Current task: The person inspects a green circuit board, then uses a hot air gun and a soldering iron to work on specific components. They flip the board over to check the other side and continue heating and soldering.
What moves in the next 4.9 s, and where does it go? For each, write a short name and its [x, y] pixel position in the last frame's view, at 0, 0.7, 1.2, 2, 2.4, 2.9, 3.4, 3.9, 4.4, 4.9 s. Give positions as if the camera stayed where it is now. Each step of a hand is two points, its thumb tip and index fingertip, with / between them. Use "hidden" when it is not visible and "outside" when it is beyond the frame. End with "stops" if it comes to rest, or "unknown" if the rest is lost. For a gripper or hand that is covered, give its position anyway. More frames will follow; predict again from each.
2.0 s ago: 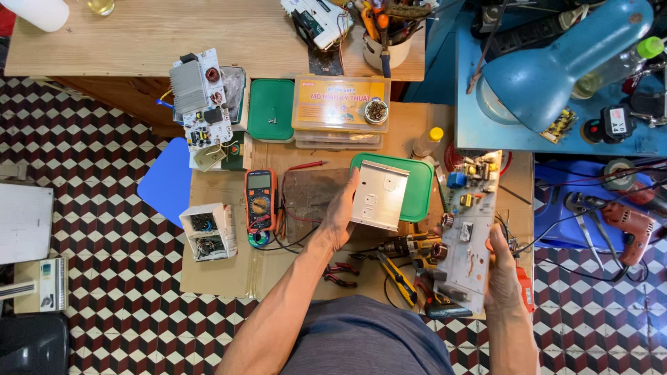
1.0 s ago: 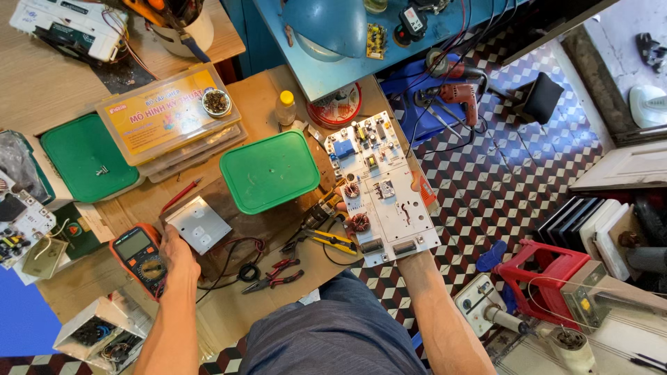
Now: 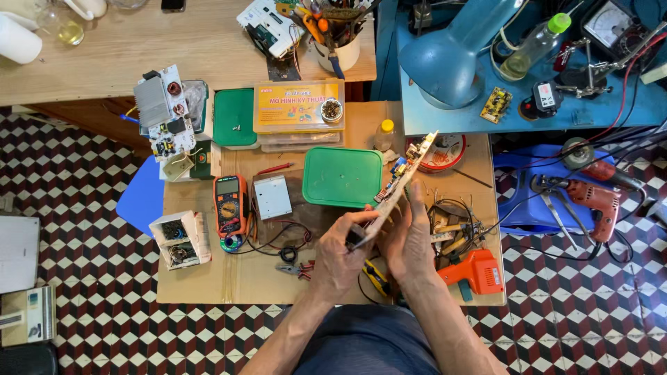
green and white circuit board: [396, 190] [391, 187] [389, 178] [375, 173] [372, 175] [370, 176] [369, 178] [367, 179] stops
left hand: [370, 234]/[368, 215] [351, 187]/[351, 175] [351, 177]/[341, 169] [338, 175]/[331, 164] [341, 177]/[321, 163] [339, 177]/[321, 166] [334, 179]/[320, 167] [331, 180]/[318, 168] stops
right hand: [419, 186]/[389, 179] [428, 207]/[427, 215] [421, 196]/[418, 201] [408, 189]/[407, 197] [406, 189]/[404, 197] [406, 191]/[403, 199] [404, 193]/[401, 200] stops

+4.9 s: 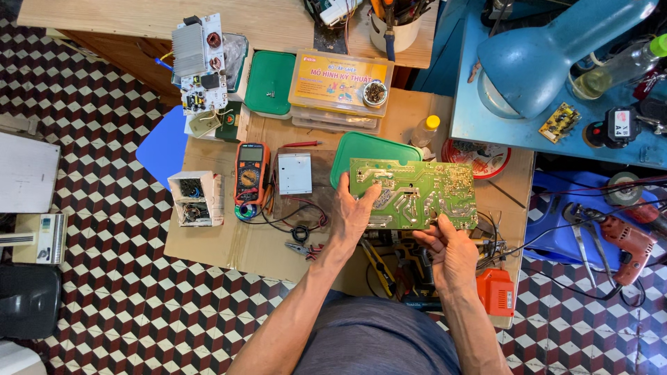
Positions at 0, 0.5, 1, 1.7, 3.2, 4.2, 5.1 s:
left hand: [378, 187]/[365, 174] [368, 184]/[368, 187] [358, 181]/[353, 178] [354, 179]/[359, 182] [359, 182]/[360, 185] [369, 191]/[362, 178] [365, 191]/[361, 181]

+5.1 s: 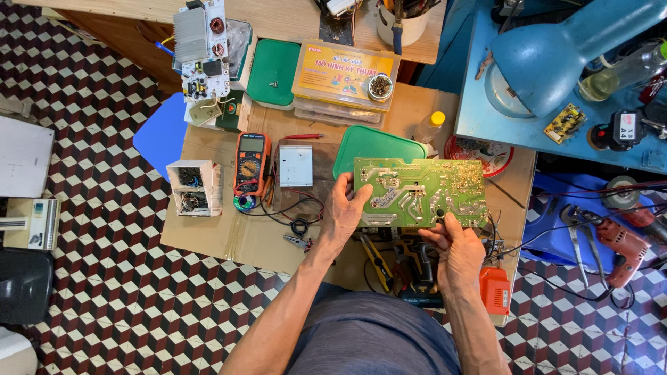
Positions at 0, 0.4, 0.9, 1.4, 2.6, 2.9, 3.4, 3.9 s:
green and white circuit board: [419, 193] [416, 216] [411, 227] [409, 240] [398, 235] [392, 232] [380, 225] [378, 222]
left hand: [369, 187]/[365, 177] [361, 237]/[354, 218] [359, 267]/[368, 260] [354, 282]/[364, 269] [383, 252]/[381, 207] [377, 241]/[375, 207] [372, 235]/[373, 206] [366, 225]/[372, 202]
right hand: [454, 218]/[448, 226] [452, 228]/[443, 234] [459, 215]/[423, 191] [455, 244]/[432, 211] [435, 235]/[409, 207] [429, 227]/[406, 202] [412, 216]/[390, 198] [408, 213]/[387, 204]

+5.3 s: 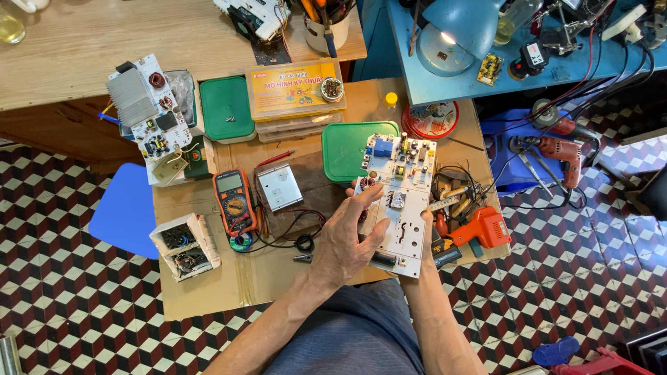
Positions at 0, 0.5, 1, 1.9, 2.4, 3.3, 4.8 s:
green and white circuit board: [396, 204] [394, 206] [390, 207] [337, 156] [364, 159] [354, 161] [354, 161]
crumpled white tissue: hidden hidden hidden hidden [402, 134] [381, 148] [354, 150]
left hand: [388, 225]/[377, 186] [404, 238]/[387, 178] [348, 191]/[350, 167] [320, 168]/[311, 160] [342, 145]/[317, 142] [342, 155]/[333, 162] [354, 177]/[347, 156]
right hand: [429, 207]/[380, 178] [425, 191]/[387, 177] [416, 187]/[382, 177] [405, 205]/[386, 211] [418, 147]/[400, 157] [373, 162]/[370, 154] [357, 156]/[361, 151]

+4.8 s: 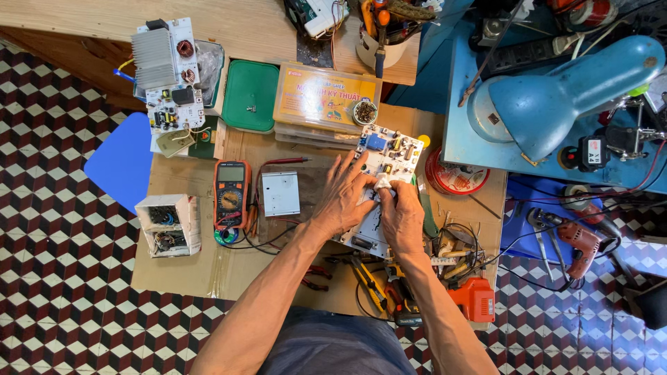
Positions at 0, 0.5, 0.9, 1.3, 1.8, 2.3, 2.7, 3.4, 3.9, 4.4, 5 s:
green and white circuit board: [379, 190] [378, 191] [378, 190] [376, 193] [376, 198] [374, 198] [385, 201] [361, 203] [361, 200] [351, 206] [353, 200]
crumpled white tissue: [382, 183] [403, 184] [379, 192] [419, 215] hidden hidden hidden [412, 215] stops
left hand: [374, 205]/[373, 183] [375, 207]/[374, 185] [373, 203]/[374, 184] [377, 209]/[374, 181] [352, 199]/[325, 174] [353, 213]/[337, 189] [361, 211]/[348, 187] [339, 203]/[353, 196] [343, 202]/[352, 196] [338, 206]/[344, 205] [371, 220]/[370, 206]
right hand: [383, 190]/[389, 185] [402, 183]/[407, 171] [379, 201]/[381, 190] [424, 216]/[427, 211] [414, 222]/[409, 210] [391, 224]/[391, 214] [399, 228]/[405, 209] [365, 265]/[377, 245] [413, 247]/[418, 232] [457, 258]/[443, 253] [530, 345]/[527, 337]

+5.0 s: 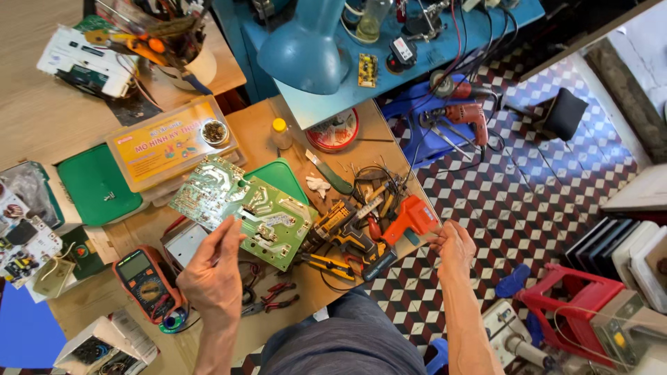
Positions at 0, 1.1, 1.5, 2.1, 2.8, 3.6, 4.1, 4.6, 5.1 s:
orange soldering gun: [415, 217] [410, 216] [481, 218] [551, 188] [354, 182] [399, 212] [393, 157] [364, 141] [356, 138]
small round solder tin: [215, 132] [215, 132] [215, 132] [215, 132] [215, 132] [196, 137] [299, 137] [298, 128] [298, 128]
left hand: [235, 231]/[229, 220] [365, 261]/[356, 246] [363, 285]/[360, 256] [360, 271]/[350, 252] [263, 271]/[250, 256] [200, 152]/[194, 124] [286, 144]/[298, 114] [448, 227]/[459, 189] [376, 196]/[364, 175]
right hand: [448, 223]/[446, 218] [392, 218]/[390, 223] [456, 222]/[457, 224] [499, 181]/[503, 180] [332, 206]/[336, 208] [368, 223]/[377, 208] [363, 174]/[364, 168] [339, 161]/[341, 162] [333, 157]/[335, 157]

